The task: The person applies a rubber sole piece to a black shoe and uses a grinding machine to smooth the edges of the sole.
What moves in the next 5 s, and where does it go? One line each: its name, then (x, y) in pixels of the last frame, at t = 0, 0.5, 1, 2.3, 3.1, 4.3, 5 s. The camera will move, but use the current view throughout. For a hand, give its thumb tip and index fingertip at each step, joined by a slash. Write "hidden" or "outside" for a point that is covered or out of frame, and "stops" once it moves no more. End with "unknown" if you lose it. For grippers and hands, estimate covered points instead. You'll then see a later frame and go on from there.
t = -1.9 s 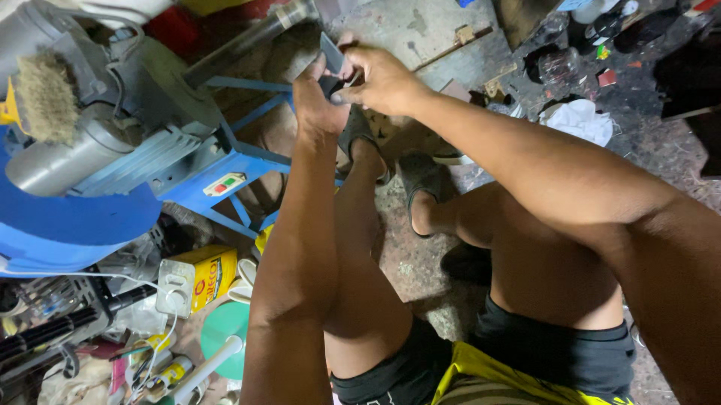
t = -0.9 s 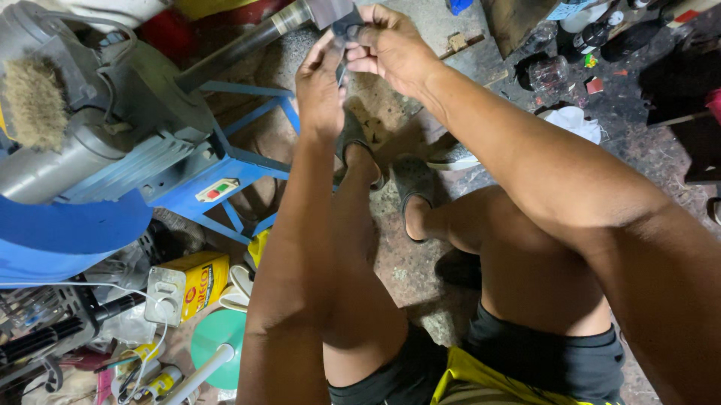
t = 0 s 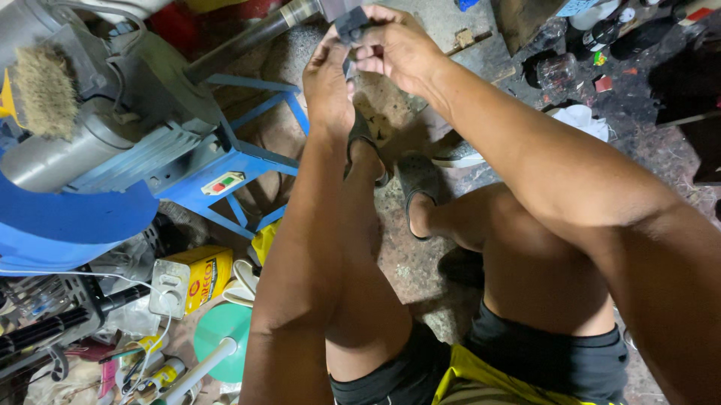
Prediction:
dark gray rubber sole piece: (350, 24) (346, 20) (346, 24) (341, 25) (343, 27) (362, 38) (346, 28)
right hand: (360, 38)/(350, 25) (354, 28)/(356, 20) (355, 37)/(356, 30) (368, 24)/(370, 22) (363, 29)/(359, 30) (383, 40)/(371, 43) (362, 21)/(359, 25)

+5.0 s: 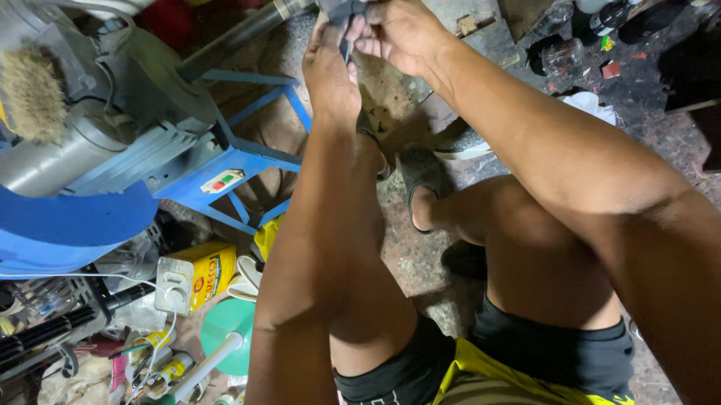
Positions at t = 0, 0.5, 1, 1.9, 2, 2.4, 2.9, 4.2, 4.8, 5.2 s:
dark gray rubber sole piece: (344, 12) (344, 18) (337, 5) (345, 12) (344, 11) (350, 12) (355, 20) (363, 32) (342, 8) (343, 13)
dark gray rubber sole piece: (346, 48) (345, 60) (343, 42) (339, 51) (337, 48) (338, 43) (336, 57) (342, 65) (345, 48) (345, 36)
left hand: (336, 23)/(339, 10) (341, 33)/(338, 26) (338, 14)/(335, 7) (328, 25)/(336, 28) (326, 24)/(333, 27) (336, 14)/(340, 13) (326, 28)/(341, 34) (348, 31)/(351, 18) (338, 25)/(343, 29) (337, 9)/(343, 13)
right hand: (360, 4)/(357, 8) (368, 29)/(353, 26) (357, 5)/(357, 8) (365, 21)/(355, 24) (363, 16)/(354, 21) (358, 5)/(357, 14) (371, 19)/(362, 31) (388, 30)/(389, 45) (353, 16)/(354, 27) (359, 3)/(359, 15)

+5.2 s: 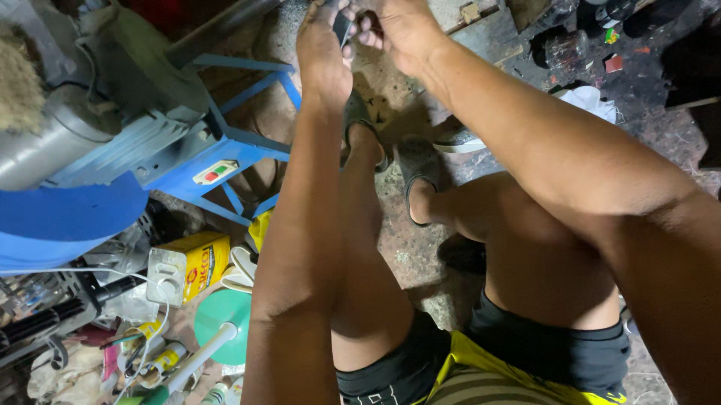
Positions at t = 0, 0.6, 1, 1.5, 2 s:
dark gray rubber sole piece: (339, 3) (348, 18) (342, 4) (359, 31) (384, 94)
dark gray rubber sole piece: (341, 28) (348, 68) (340, 38) (338, 76) (235, 199)
left hand: outside/(339, 3) (341, 39)/(350, 43) (330, 7)/(342, 11) (330, 70)/(331, 98) (202, 189)/(225, 197)
right hand: outside/(356, 6) (369, 25)/(361, 30) (361, 1)/(352, 10) (375, 32)/(366, 39) (389, 88)/(374, 80)

